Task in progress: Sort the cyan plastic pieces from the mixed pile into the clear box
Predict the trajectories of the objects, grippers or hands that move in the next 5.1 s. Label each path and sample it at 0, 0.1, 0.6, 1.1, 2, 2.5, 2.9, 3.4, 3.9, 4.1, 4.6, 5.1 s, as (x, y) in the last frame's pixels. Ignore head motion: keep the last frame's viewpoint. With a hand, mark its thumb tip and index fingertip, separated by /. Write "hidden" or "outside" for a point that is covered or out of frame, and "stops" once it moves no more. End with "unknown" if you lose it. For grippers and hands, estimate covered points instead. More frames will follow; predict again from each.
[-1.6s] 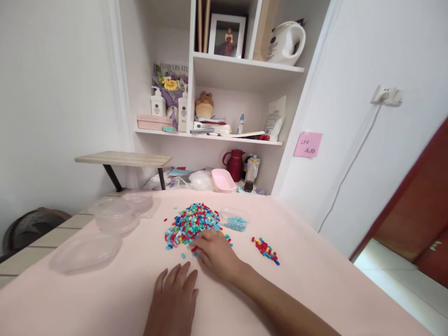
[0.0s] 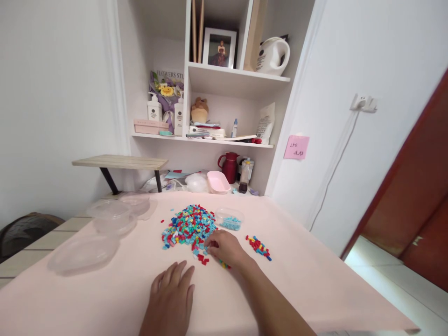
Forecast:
cyan plastic piece: (206, 245) (206, 245) (224, 212) hidden hidden hidden hidden hidden hidden hidden hidden hidden
cyan plastic piece: hidden hidden hidden hidden (205, 251) (207, 250) (235, 209) hidden hidden hidden hidden hidden
right hand: (211, 251)/(206, 249) (212, 252)/(207, 249) (226, 213)/(224, 213) (211, 233)/(207, 235) (212, 256)/(203, 254) (212, 254)/(209, 251) (235, 210)/(234, 210) (225, 218)/(220, 218) (209, 248)/(197, 253) (211, 243)/(202, 244) (212, 249)/(205, 247) (212, 244)/(205, 246)

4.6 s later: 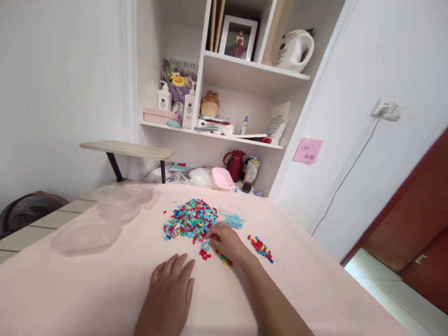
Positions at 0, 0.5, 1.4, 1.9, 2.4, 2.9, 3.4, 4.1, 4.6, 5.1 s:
right hand: (213, 244)/(206, 241) (214, 239)/(206, 240) (218, 243)/(211, 241) (242, 209)/(240, 205) (219, 232)/(213, 232) (213, 245)/(205, 243) (214, 241)/(208, 244) (245, 208)/(243, 205) (222, 224)/(217, 224) (211, 253)/(204, 246)

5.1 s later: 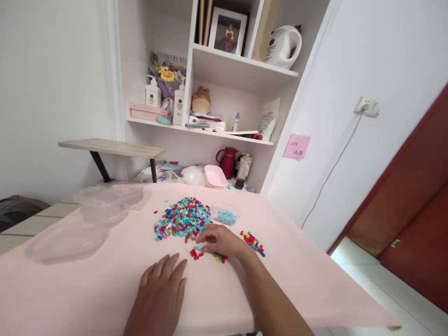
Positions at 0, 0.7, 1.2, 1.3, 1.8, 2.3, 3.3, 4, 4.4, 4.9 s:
cyan plastic piece: (202, 247) (202, 245) (224, 207) (232, 202) hidden hidden hidden hidden hidden hidden
right hand: (204, 252)/(197, 245) (204, 246)/(201, 246) (226, 209)/(224, 209) (234, 205)/(232, 204) (242, 203)/(239, 202) (226, 208)/(222, 210) (200, 250)/(196, 250) (209, 239)/(208, 240) (202, 245)/(192, 242) (203, 245)/(195, 244)

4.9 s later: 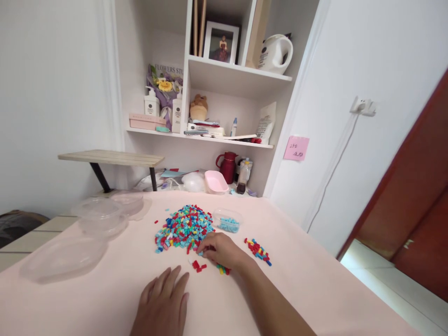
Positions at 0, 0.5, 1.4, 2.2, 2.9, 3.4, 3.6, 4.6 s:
cyan plastic piece: (200, 253) (200, 253) (200, 251) (200, 251) (201, 251) (203, 246) (214, 224) (229, 212)
right hand: (206, 255)/(197, 255) (206, 253)/(197, 256) (205, 253)/(196, 254) (205, 253)/(196, 254) (206, 252)/(196, 254) (208, 248)/(200, 250) (217, 225)/(212, 223) (232, 215)/(228, 213)

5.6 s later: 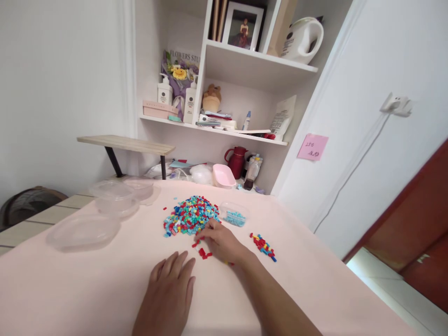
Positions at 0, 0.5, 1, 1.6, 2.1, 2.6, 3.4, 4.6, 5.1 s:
right hand: (209, 238)/(195, 239) (214, 237)/(203, 242) (212, 238)/(202, 241) (202, 249)/(203, 250) (253, 241)/(250, 243) (230, 236)/(226, 236) (228, 238)/(216, 234) (231, 242)/(216, 234) (228, 236)/(218, 232)

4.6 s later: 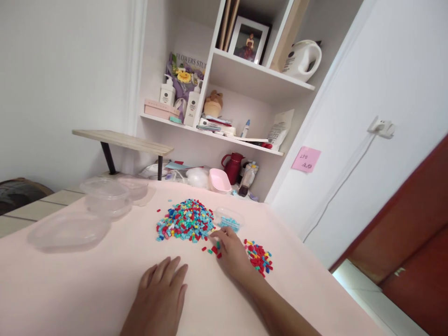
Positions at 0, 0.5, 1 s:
right hand: (225, 248)/(210, 240) (222, 242)/(212, 238) (214, 244)/(214, 245)

